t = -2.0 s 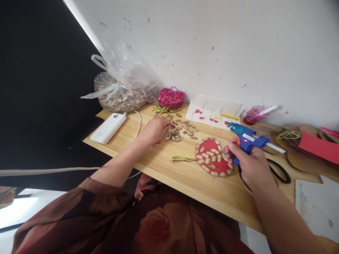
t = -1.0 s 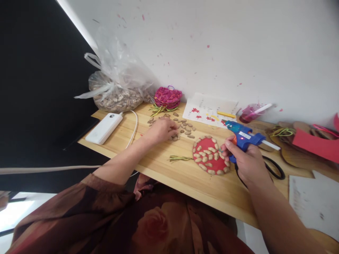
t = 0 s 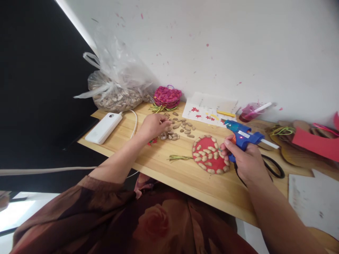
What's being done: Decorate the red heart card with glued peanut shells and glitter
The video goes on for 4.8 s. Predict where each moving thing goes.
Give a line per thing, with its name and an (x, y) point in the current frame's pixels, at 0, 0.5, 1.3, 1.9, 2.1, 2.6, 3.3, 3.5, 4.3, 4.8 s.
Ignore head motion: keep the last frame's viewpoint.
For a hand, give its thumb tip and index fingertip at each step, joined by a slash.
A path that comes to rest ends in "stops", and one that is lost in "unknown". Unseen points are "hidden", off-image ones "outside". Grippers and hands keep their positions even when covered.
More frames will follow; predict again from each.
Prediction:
left hand: (169, 124)/(169, 126) (171, 133)/(174, 134) (170, 131)/(171, 131) (169, 129)/(173, 129) (172, 130)/(174, 132) (173, 131)/(176, 133) (175, 134)/(178, 136) (172, 134)/(175, 136) (174, 134)/(175, 134) (171, 142)/(176, 142)

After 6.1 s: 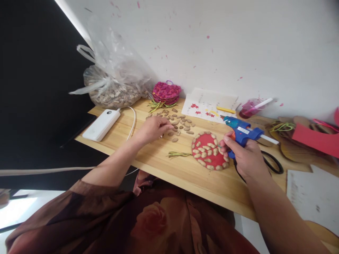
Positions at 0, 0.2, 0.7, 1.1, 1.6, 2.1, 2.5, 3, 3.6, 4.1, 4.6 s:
left hand: (171, 127)/(170, 130) (163, 132)/(165, 132) (165, 135)/(167, 134) (165, 134)/(168, 135) (165, 133)/(168, 134) (168, 128)/(168, 129) (162, 125)/(164, 125) (159, 128)/(161, 128) (158, 126)/(161, 126) (167, 128)/(167, 130) (171, 125)/(177, 122)

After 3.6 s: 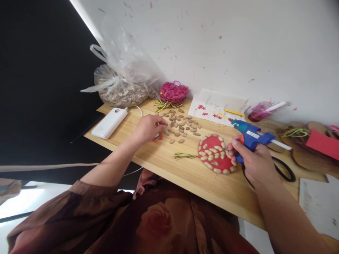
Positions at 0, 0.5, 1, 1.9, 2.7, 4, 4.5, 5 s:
left hand: (165, 126)/(167, 126) (173, 129)/(173, 130) (178, 125)/(184, 123) (229, 149)/(222, 144) (236, 155)/(229, 151) (172, 124)/(174, 124) (173, 125)/(174, 124) (190, 130)/(189, 132)
right hand: (230, 140)/(235, 141) (231, 140)/(235, 141) (233, 139)/(236, 140) (228, 146)/(232, 141) (228, 147)/(235, 142) (226, 144)/(232, 141) stops

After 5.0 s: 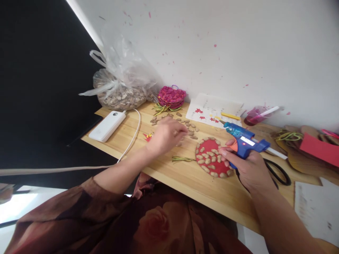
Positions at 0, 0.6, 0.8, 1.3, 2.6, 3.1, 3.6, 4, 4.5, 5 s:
pile of loose peanut shells: (179, 123) (179, 123) (179, 123) (179, 123) (179, 123) (173, 125) (169, 122) (165, 121) (162, 120) (166, 120)
left hand: (187, 134)/(186, 135) (224, 159)/(224, 156) (224, 159)/(223, 157) (224, 157)/(222, 157) (211, 167)/(209, 165) (197, 143)/(204, 134) (200, 134)/(202, 125) (192, 128)/(193, 121) (186, 118)/(185, 110) (183, 138)/(185, 124)
right hand: (221, 149)/(227, 146) (221, 155)/(223, 150) (220, 154)/(223, 149) (223, 152)/(222, 149) (237, 145)/(237, 146) (237, 145)/(237, 146) (235, 145)/(235, 147) stops

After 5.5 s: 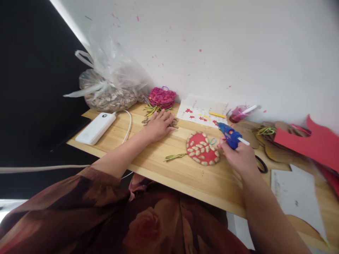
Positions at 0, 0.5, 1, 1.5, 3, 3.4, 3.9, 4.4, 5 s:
blue hot glue gun: (229, 135) (227, 136) (230, 133) (245, 132) (234, 133) (237, 132) (234, 132) (236, 135) (233, 132)
pile of loose peanut shells: (160, 120) (166, 115) stops
left hand: (174, 127)/(175, 117) (189, 152)/(198, 133) (183, 141)/(194, 133) (162, 106)/(159, 114) (171, 123)/(170, 125) (173, 122)/(172, 124) (178, 126)/(177, 129) (163, 111)/(164, 114) (149, 118)/(152, 119)
right hand: (222, 140)/(221, 141) (218, 142)/(219, 144) (219, 138)/(219, 140) (229, 131)/(228, 133) (221, 134)/(220, 137) (224, 132)/(222, 136) (223, 133)/(222, 136) (221, 134)/(221, 137) (218, 132)/(221, 137)

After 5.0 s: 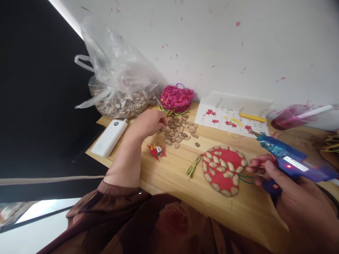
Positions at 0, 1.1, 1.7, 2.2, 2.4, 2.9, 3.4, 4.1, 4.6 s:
blue hot glue gun: (291, 162) (288, 161) (291, 161) (279, 159) (287, 161) (284, 161) (285, 161) (275, 160) (289, 160)
red heart card with shells: (223, 169) (223, 169) (223, 169) (223, 169) (223, 169) (223, 169) (223, 169) (224, 170) (233, 170)
left hand: (161, 126)/(165, 127) (162, 134)/(166, 135) (168, 135)/(166, 136) (209, 149)/(208, 151) (198, 142)/(198, 144) (181, 152)/(185, 154) (184, 155)/(184, 153) (201, 171)/(201, 169) (223, 206)/(227, 202)
right hand: (262, 159)/(262, 160) (259, 161)/(261, 161) (266, 159)/(262, 161) (261, 161)/(256, 163) (264, 161)/(258, 162) (260, 160)/(258, 161) (261, 160)/(259, 161) (257, 162)/(254, 160) (271, 161)/(262, 161)

